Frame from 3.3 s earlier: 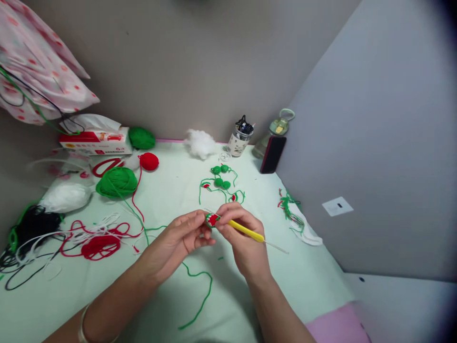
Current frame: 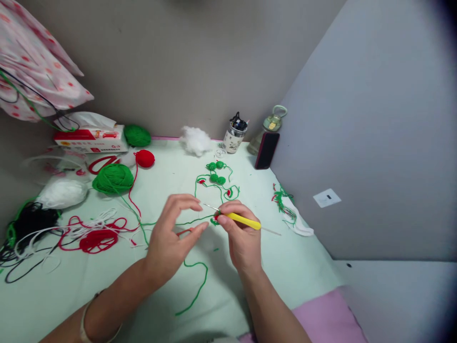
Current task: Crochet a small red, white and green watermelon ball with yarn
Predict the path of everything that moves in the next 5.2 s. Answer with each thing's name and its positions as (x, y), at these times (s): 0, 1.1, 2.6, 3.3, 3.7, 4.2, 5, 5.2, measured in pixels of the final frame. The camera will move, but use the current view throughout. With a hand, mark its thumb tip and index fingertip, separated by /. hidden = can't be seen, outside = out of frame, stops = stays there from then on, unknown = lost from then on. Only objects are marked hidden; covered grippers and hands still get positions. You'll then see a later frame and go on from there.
yellow-handled crochet hook: (244, 221) (254, 224) (254, 231) (248, 242) (262, 211) (245, 230) (239, 225) (242, 223)
green yarn strand: (184, 229) (199, 239) (200, 233) (195, 220) (199, 235) (194, 230) (190, 227) (196, 211)
left hand: (207, 219)/(201, 213) (221, 209)/(219, 192) (222, 211)/(223, 195) (222, 213)/(216, 189) (217, 209)/(219, 194) (215, 204)/(215, 192) (211, 214)/(222, 201) (212, 208)/(217, 197)
right hand: (215, 216)/(221, 214) (231, 213)/(227, 208) (226, 218)/(221, 213) (223, 221)/(215, 214) (247, 208)/(237, 212) (218, 214)/(217, 214) (214, 216)/(215, 208) (217, 214)/(217, 209)

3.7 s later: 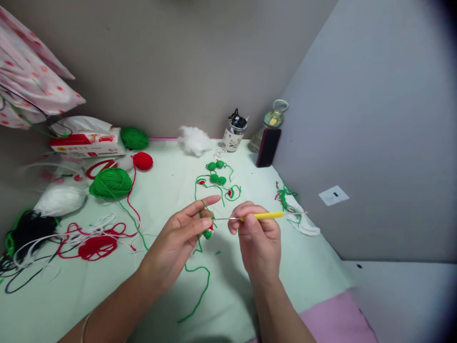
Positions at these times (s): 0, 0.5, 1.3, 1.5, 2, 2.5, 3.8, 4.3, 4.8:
yellow-handled crochet hook: (264, 216) (245, 236) (239, 231) (242, 228) (235, 234) (245, 221) (248, 232) (251, 262) (255, 267)
red, white and green crochet piece: (209, 230) (211, 223) (215, 218) (212, 221) (214, 218) (217, 220) (217, 222) (211, 221) (208, 215)
green yarn strand: (199, 239) (194, 235) (189, 233) (195, 215) (190, 231) (189, 228) (195, 217) (189, 220) (180, 226)
left hand: (215, 214)/(217, 197) (213, 208)/(213, 195) (210, 219)/(221, 205) (210, 213)/(215, 200) (208, 218)/(221, 205) (214, 218)/(214, 197) (218, 218)/(214, 192) (216, 218)/(211, 196) (200, 216)/(205, 196)
right hand: (247, 213)/(236, 218) (217, 220)/(215, 219) (213, 221)/(214, 213) (216, 219)/(216, 214) (215, 222)/(211, 215) (221, 216)/(218, 213) (223, 221)/(215, 217) (227, 233)/(216, 225) (230, 245)/(215, 238)

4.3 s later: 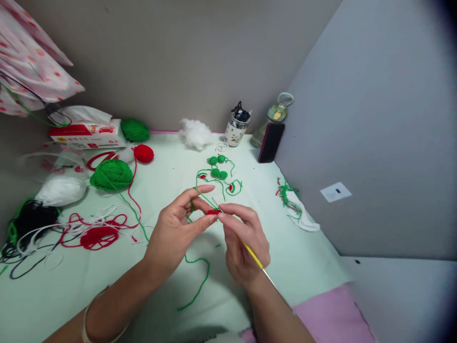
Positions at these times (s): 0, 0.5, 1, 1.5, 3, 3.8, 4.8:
yellow-handled crochet hook: (252, 253) (257, 259) (257, 250) (250, 264) (251, 208) (259, 236) (239, 254)
red, white and green crochet piece: (213, 213) (209, 208) (211, 207) (208, 207) (203, 215) (204, 213) (208, 214)
green yarn strand: (191, 212) (181, 217) (190, 205) (190, 197) (193, 195) (191, 194) (185, 205)
left hand: (218, 211)/(213, 188) (202, 209)/(207, 189) (202, 208)/(216, 197) (204, 208)/(211, 190) (205, 215)/(210, 190) (205, 213)/(208, 191) (209, 211)/(202, 185)
right hand: (228, 225)/(218, 216) (232, 237)/(217, 229) (231, 231)/(216, 225) (224, 232)/(207, 227) (233, 208)/(224, 213) (226, 219)/(210, 222) (219, 229)/(212, 223)

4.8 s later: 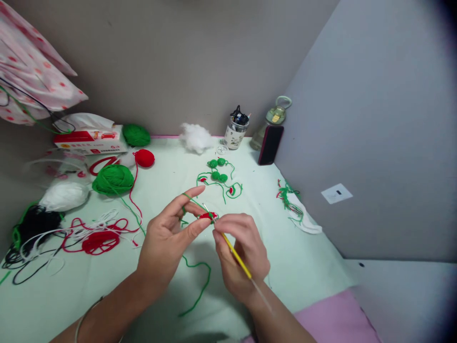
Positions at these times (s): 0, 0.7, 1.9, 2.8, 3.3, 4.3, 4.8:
yellow-handled crochet hook: (238, 257) (247, 246) (256, 252) (252, 243) (240, 275) (239, 271) (251, 249)
red, white and green crochet piece: (207, 217) (197, 212) (203, 208) (206, 209) (213, 224) (204, 211) (202, 211)
green yarn strand: (184, 209) (180, 207) (182, 207) (187, 207) (200, 215) (185, 208) (187, 193)
left hand: (208, 214)/(201, 189) (203, 212)/(203, 185) (206, 211)/(202, 188) (210, 210)/(202, 186) (217, 218)/(220, 196) (207, 210)/(199, 179) (203, 214)/(203, 184)

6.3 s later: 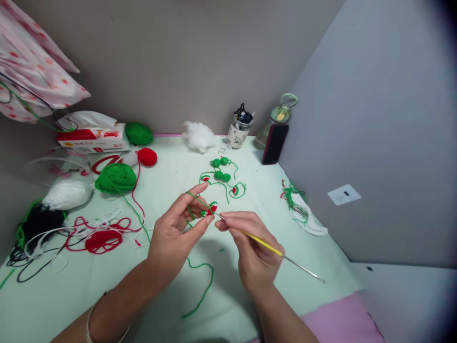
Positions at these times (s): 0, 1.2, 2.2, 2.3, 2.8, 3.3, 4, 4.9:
yellow-handled crochet hook: (264, 244) (246, 275) (260, 241) (261, 242) (266, 218) (246, 271) (271, 250) (266, 304)
red, white and green crochet piece: (209, 210) (218, 223) (216, 222) (216, 222) (211, 218) (204, 218) (220, 226) (215, 224)
green yarn strand: (191, 195) (201, 216) (196, 213) (194, 213) (197, 213) (198, 199) (200, 218) (189, 206)
left hand: (213, 215)/(204, 185) (219, 214)/(218, 192) (220, 218)/(212, 192) (220, 217)/(211, 192) (217, 219)/(217, 195) (211, 216)/(214, 196) (225, 225)/(220, 196) (216, 221)/(210, 197)
right hand: (232, 227)/(226, 223) (227, 244)/(214, 239) (230, 227)/(223, 221) (231, 227)/(223, 222) (246, 213)/(232, 218) (223, 238)/(211, 228) (240, 229)/(232, 224) (231, 253)/(218, 251)

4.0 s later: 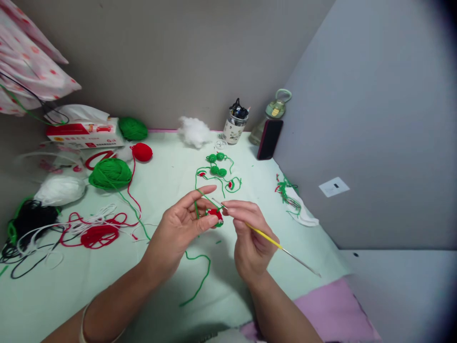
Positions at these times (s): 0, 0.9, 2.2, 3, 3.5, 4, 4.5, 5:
yellow-handled crochet hook: (264, 235) (258, 282) (259, 256) (247, 268) (256, 243) (257, 215) (258, 213) (252, 204)
red, white and green crochet piece: (216, 216) (211, 213) (207, 217) (201, 214) (197, 210) (199, 208) (203, 209) (205, 212)
green yarn strand: (196, 209) (186, 197) (189, 204) (186, 205) (188, 190) (192, 193) (190, 205) (191, 207)
left hand: (221, 214)/(216, 188) (212, 211)/(206, 188) (212, 213)/(207, 178) (208, 211)/(203, 179) (202, 212)/(208, 184) (203, 210)/(215, 191) (209, 208)/(211, 189) (212, 213)/(214, 192)
right hand: (235, 218)/(227, 212) (227, 240)/(214, 236) (227, 231)/(218, 223) (221, 237)/(205, 228) (223, 227)/(213, 221) (237, 210)/(226, 209) (238, 208)/(227, 208) (238, 201)/(230, 208)

